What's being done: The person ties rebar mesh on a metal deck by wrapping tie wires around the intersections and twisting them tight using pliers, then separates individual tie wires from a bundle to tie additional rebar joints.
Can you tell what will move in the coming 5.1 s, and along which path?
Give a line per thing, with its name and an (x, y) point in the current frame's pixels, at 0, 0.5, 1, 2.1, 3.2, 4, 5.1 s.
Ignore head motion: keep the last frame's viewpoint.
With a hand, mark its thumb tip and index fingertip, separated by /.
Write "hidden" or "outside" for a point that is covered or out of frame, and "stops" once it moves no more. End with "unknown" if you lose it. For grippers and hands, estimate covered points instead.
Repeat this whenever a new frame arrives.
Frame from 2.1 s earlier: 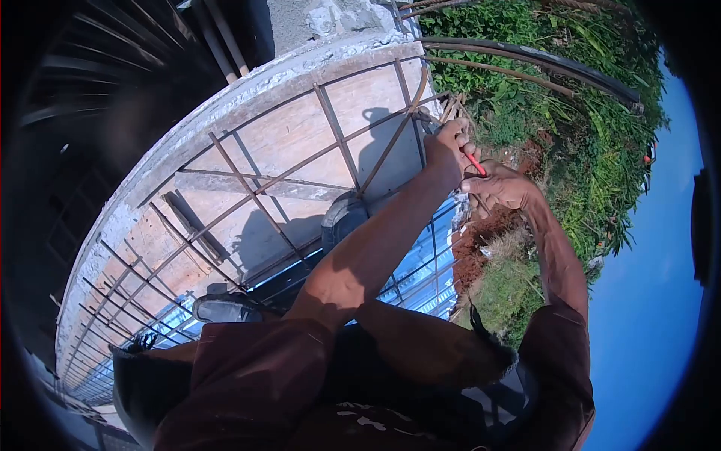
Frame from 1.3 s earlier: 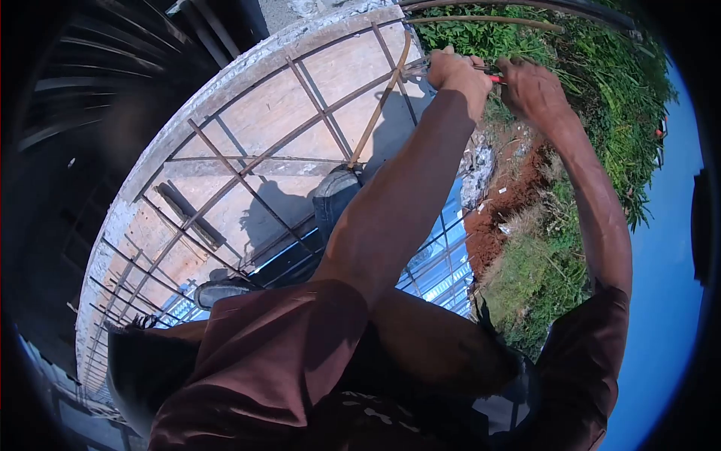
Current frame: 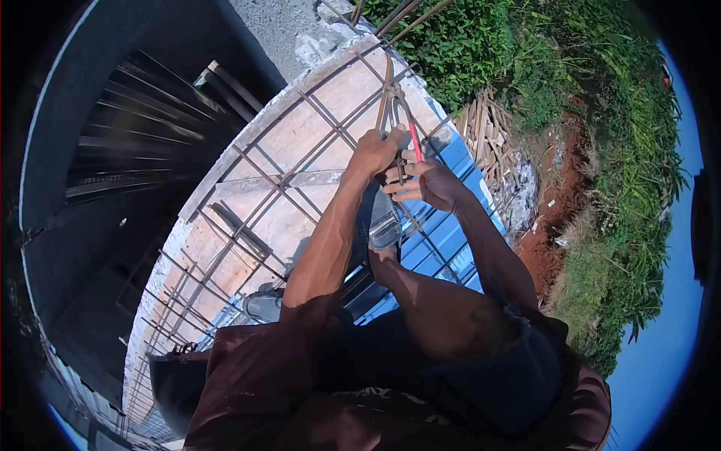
red-handled pliers: (401, 118) (424, 122) (412, 118) (284, 227) (478, 445) outside outside
left hand: (400, 132)/(388, 144) (280, 123)/(273, 117) (305, 145)/(298, 143) (284, 355)/(276, 347) outside outside outside
right hand: (408, 165)/(396, 155) (444, 150)/(437, 137) (431, 152)/(427, 150) (316, 230)/(313, 223) outside outside outside

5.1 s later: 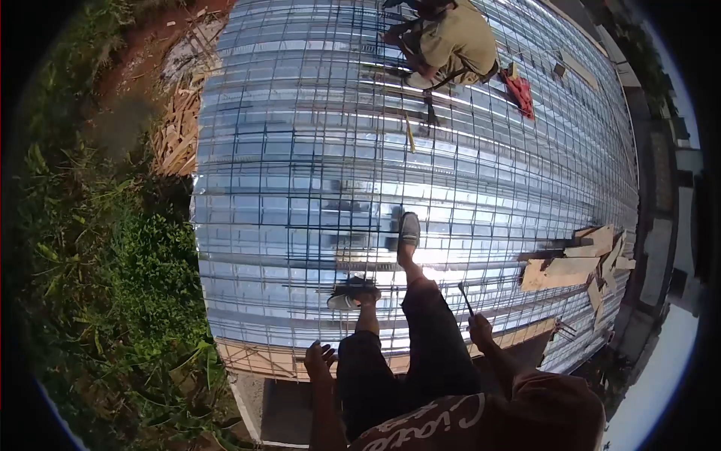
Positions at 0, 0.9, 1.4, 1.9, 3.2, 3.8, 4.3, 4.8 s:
red-handled pliers: (466, 302) (498, 197) (523, 159) (516, 151) (505, 168) (582, 167) (652, 123) (664, 121)
bundle of black tie wire: (430, 110) (430, 110) (430, 110) (419, 109) (448, 111) (544, 117) (585, 98) (595, 97)
left hand: (316, 346)/(319, 342) (449, 153)/(446, 160) (434, 104)/(427, 111) (430, 115)/(412, 113) (452, 121)/(447, 125) (526, 114)/(523, 115) (566, 93)/(557, 90) (575, 93)/(569, 88)
right hand: (470, 317)/(471, 325) (496, 210)/(493, 216) (517, 155)/(512, 165) (517, 147)/(521, 155) (505, 165)/(506, 176) (574, 159)/(568, 164) (651, 116)/(638, 108) (666, 131)/(657, 107)

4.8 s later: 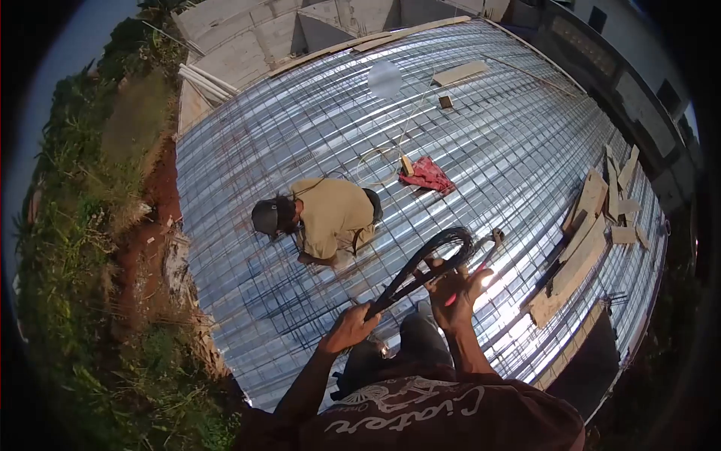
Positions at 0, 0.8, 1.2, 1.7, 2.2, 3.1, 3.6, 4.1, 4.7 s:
red-handled pliers: (479, 259) (443, 257) (401, 339) (300, 430) (269, 430) (269, 410) (277, 409) (301, 432) (327, 418)
bundle of black tie wire: (411, 274) (363, 310) (332, 343) (321, 369) (309, 377) (321, 382) (334, 380) (335, 408) (362, 383)
small bunch of thin tie wires: hidden hidden hidden hidden hidden hidden hidden (298, 440) (329, 434)
left hand: (375, 323)/(373, 313) (387, 361)/(359, 346) (348, 416)/(333, 405) outside/(315, 442) outside outside outside outside outside/(327, 450)
right hand: (489, 267)/(456, 260) (436, 285)/(424, 289) (388, 353)/(387, 344) (295, 443)/(294, 432) (276, 444)/(270, 433) (270, 418)/(259, 414) (279, 419)/(280, 417) (305, 442)/(301, 438) (320, 427)/(335, 418)

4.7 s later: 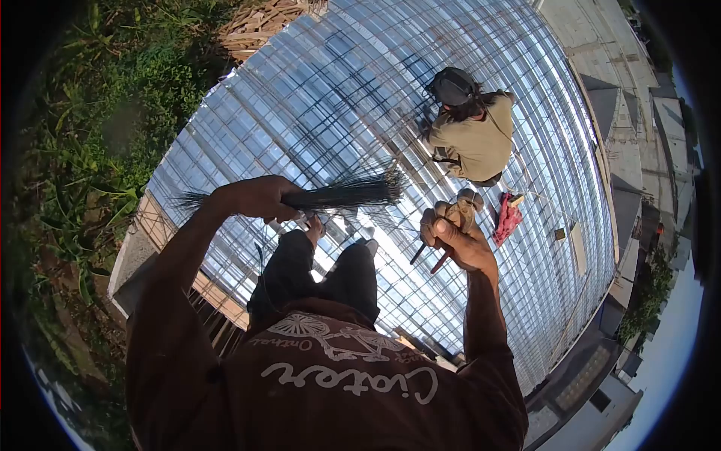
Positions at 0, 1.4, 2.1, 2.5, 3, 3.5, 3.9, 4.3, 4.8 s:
red-handled pliers: (451, 225) (402, 234) (254, 100) outside outside outside outside (345, 53) (339, 48)
bundle of black tie wire: (321, 197) (420, 232) stops
small bunch of thin tie wires: (406, 229) (353, 219) (240, 99) outside outside outside outside (285, 17) (290, 8)
left hand: (297, 219)/(302, 212) (309, 206)/(327, 208) (216, 84)/(227, 79) outside outside outside outside (285, 5)/(288, 6) outside
right hand: (441, 222)/(438, 232) (393, 215)/(390, 219) (255, 102)/(249, 92) outside outside outside outside (344, 55)/(354, 55) (312, 36)/(311, 36)

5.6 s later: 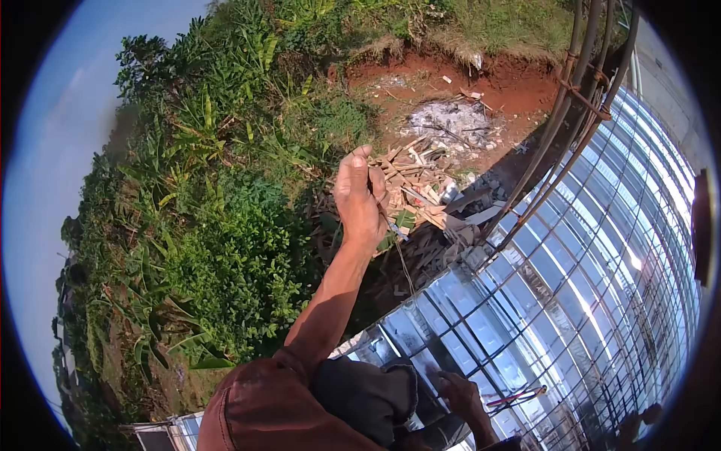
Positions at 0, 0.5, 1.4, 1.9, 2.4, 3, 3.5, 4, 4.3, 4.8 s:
small bunch of thin tie wires: (381, 209) (554, 270) (604, 270) (606, 258) (583, 267) (593, 281) (590, 284) (573, 251) (456, 166) (308, 147)
left hand: (355, 158)/(365, 152) (515, 287)/(528, 282) (558, 292)/(567, 291) (578, 275)/(582, 258) (565, 282)/(572, 274) (562, 303)/(568, 302) (559, 309)/(563, 311) (551, 292)/(560, 292) (422, 157)/(436, 145) (305, 140)/(308, 128)
right hand: (447, 380)/(445, 371) (689, 196)/(666, 145) (660, 203)/(651, 184) (635, 232)/(630, 212) (638, 233)/(631, 206) (641, 245)/(638, 221) (638, 260)/(636, 237) (654, 269)/(657, 229) (462, 358)/(467, 328) (508, 386)/(507, 371)

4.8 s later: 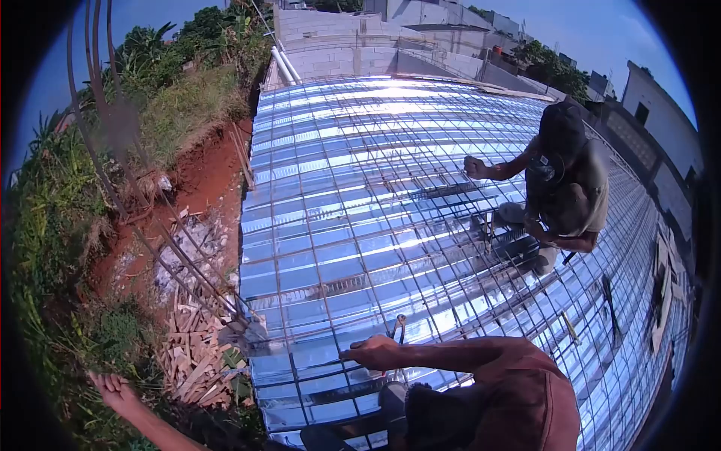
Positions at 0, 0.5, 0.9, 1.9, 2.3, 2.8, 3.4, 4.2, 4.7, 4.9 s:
small bunch of thin tie wires: (101, 378) (116, 374) (119, 373) (125, 362) (125, 362) (130, 363) (129, 367) (152, 362) (143, 370) (140, 365)
single tie wire: hidden hidden hidden (338, 394) (337, 344) (337, 343) (351, 387) (365, 333) (356, 312) (365, 381)
left hand: (96, 375)/(90, 365) (103, 374)/(104, 369) (108, 373)/(106, 368) (114, 368)/(119, 357) (115, 365)/(121, 355) (121, 366)/(129, 365) (119, 364)/(126, 366) (146, 360)/(148, 353) (133, 361)/(141, 360) (125, 356)/(135, 355)
right hand: (357, 359)/(341, 356) (361, 372)/(346, 367) (359, 367)/(344, 361) (355, 397)/(346, 397) (344, 338)/(342, 340) (346, 343)/(344, 344) (361, 388)/(361, 388) (374, 332)/(372, 331) (368, 309)/(365, 314) (379, 385)/(379, 386)

